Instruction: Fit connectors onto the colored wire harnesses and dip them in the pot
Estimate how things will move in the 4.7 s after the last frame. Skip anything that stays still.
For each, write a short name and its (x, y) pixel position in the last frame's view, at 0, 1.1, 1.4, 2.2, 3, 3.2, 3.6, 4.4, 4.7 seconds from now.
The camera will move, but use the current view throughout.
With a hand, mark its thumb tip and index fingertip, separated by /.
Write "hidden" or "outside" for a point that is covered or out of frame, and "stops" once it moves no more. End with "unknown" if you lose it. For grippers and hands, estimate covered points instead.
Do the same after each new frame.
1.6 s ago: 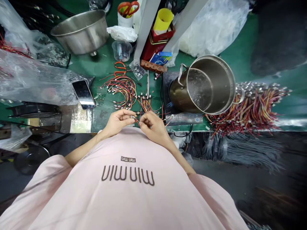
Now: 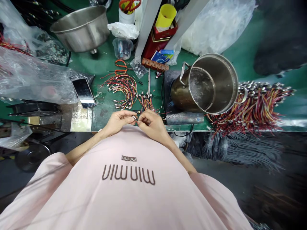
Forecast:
left hand: (134, 119)/(136, 114) (135, 116)/(135, 113) (137, 120)/(137, 115) (137, 120)/(136, 117) (134, 116)/(134, 113) (135, 115)/(134, 113) (137, 117)/(135, 114) (131, 112)/(132, 108) (132, 114)/(132, 109)
right hand: (140, 122)/(140, 124) (147, 125)/(146, 128) (146, 125)/(146, 128) (138, 123)/(138, 125) (140, 122)/(139, 126) (139, 120)/(138, 125) (138, 120)/(139, 125) (143, 123)/(142, 114) (148, 120)/(145, 122)

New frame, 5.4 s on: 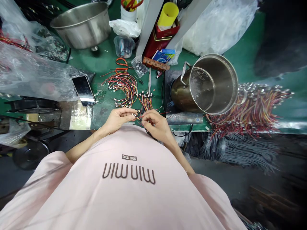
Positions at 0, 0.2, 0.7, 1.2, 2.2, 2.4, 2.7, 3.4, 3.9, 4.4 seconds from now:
red, yellow and black wire harness: (141, 119) (141, 120) (144, 120) (142, 120) (145, 114) (146, 114) (145, 113) (140, 116) stops
left hand: (136, 116)/(136, 112) (136, 117)/(137, 113) (136, 117)/(137, 112) (134, 112)/(133, 109) (126, 103)/(126, 102) (126, 102)/(125, 101) (127, 102)/(125, 101) (131, 109)/(130, 106) (134, 114)/(133, 111) (133, 112)/(131, 110)
right hand: (144, 122)/(143, 123) (143, 120)/(142, 123) (142, 120)/(141, 121) (142, 117)/(142, 118) (158, 118)/(156, 118) (159, 117)/(157, 117) (158, 117)/(156, 117) (143, 118)/(141, 117) (141, 116)/(139, 118) (139, 113)/(138, 113)

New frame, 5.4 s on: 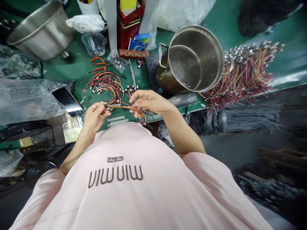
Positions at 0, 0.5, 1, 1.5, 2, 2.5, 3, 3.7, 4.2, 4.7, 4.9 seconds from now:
red, yellow and black wire harness: (129, 108) (129, 105) (130, 99) (130, 112) (133, 115) (140, 101) (142, 94) (135, 117) (130, 119) (130, 124) (130, 125)
left hand: (105, 105)/(105, 104) (100, 101)/(102, 103) (102, 103)/(103, 104) (118, 107)/(118, 102) (131, 108)/(134, 110) (125, 114)/(123, 115) (123, 106)/(128, 102) (111, 117)/(115, 110) (122, 122)/(126, 112) (123, 125)/(128, 114) (123, 126)/(130, 114)
right hand: (133, 107)/(131, 103) (144, 111)/(138, 107) (152, 110)/(150, 107) (145, 103)/(142, 104) (138, 109)/(135, 110) (171, 92)/(173, 91) (170, 99)/(175, 96) (162, 119)/(160, 118) (137, 114)/(132, 112) (136, 124)/(132, 126) (134, 125)/(133, 129)

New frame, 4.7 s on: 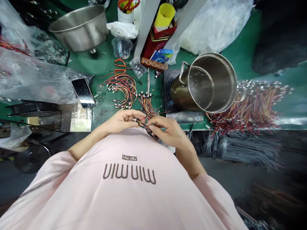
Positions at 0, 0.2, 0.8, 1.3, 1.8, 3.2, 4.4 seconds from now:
red, yellow and black wire harness: (145, 126) (144, 127) (144, 127) (144, 125) (143, 127) (146, 119) hidden
left hand: (139, 126)/(145, 116) (138, 127)/(147, 117) (138, 126)/(140, 121) (140, 127)/(142, 118) (139, 129)/(143, 118) (134, 114)/(135, 112) (129, 118)/(128, 116)
right hand: (151, 127)/(146, 128) (148, 127)/(146, 132) (148, 126)/(147, 129) (147, 123)/(145, 124) (145, 126)/(143, 128) (150, 123)/(153, 132) (130, 100)/(127, 100)

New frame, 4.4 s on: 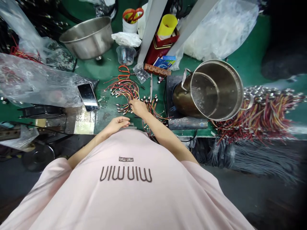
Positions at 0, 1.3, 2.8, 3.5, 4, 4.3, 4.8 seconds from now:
red, yellow and black wire harness: (131, 99) (137, 118) (149, 131) (145, 131) (145, 132) (153, 138) (148, 136)
left hand: (130, 123)/(130, 120) (127, 117)/(130, 119) (135, 128)/(139, 122) (137, 129)/(139, 122) (142, 131)/(142, 124) (143, 127)/(143, 122) (143, 132)/(145, 127)
right hand: (132, 105)/(129, 104) (137, 124)/(135, 115) (142, 130)/(142, 132) (143, 130)/(143, 132) (147, 135)/(145, 136) (156, 141)/(154, 140) (151, 138)/(149, 137)

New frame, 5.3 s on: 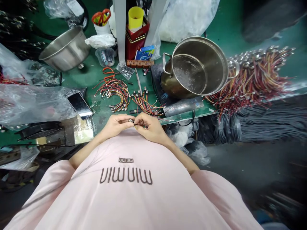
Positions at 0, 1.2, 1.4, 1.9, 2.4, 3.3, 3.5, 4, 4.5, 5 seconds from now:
red, yellow and black wire harness: (138, 125) (140, 127) (140, 129) (140, 130) (140, 131) (137, 125) (137, 125) (137, 124) (137, 123) (138, 121)
left hand: (135, 125)/(136, 121) (127, 118)/(131, 116) (128, 119)/(132, 120) (127, 119)/(131, 121) (125, 119)/(129, 119) (130, 119)/(132, 120) (130, 118)/(131, 120) (126, 112)/(127, 119) stops
right hand: (137, 126)/(136, 126) (144, 128)/(142, 127) (143, 127)/(142, 127) (145, 126)/(140, 131) (144, 131)/(143, 135) (137, 126)/(137, 127) (138, 125)/(138, 127) (140, 128)/(140, 128) (139, 125)/(138, 126) (141, 124)/(140, 126)

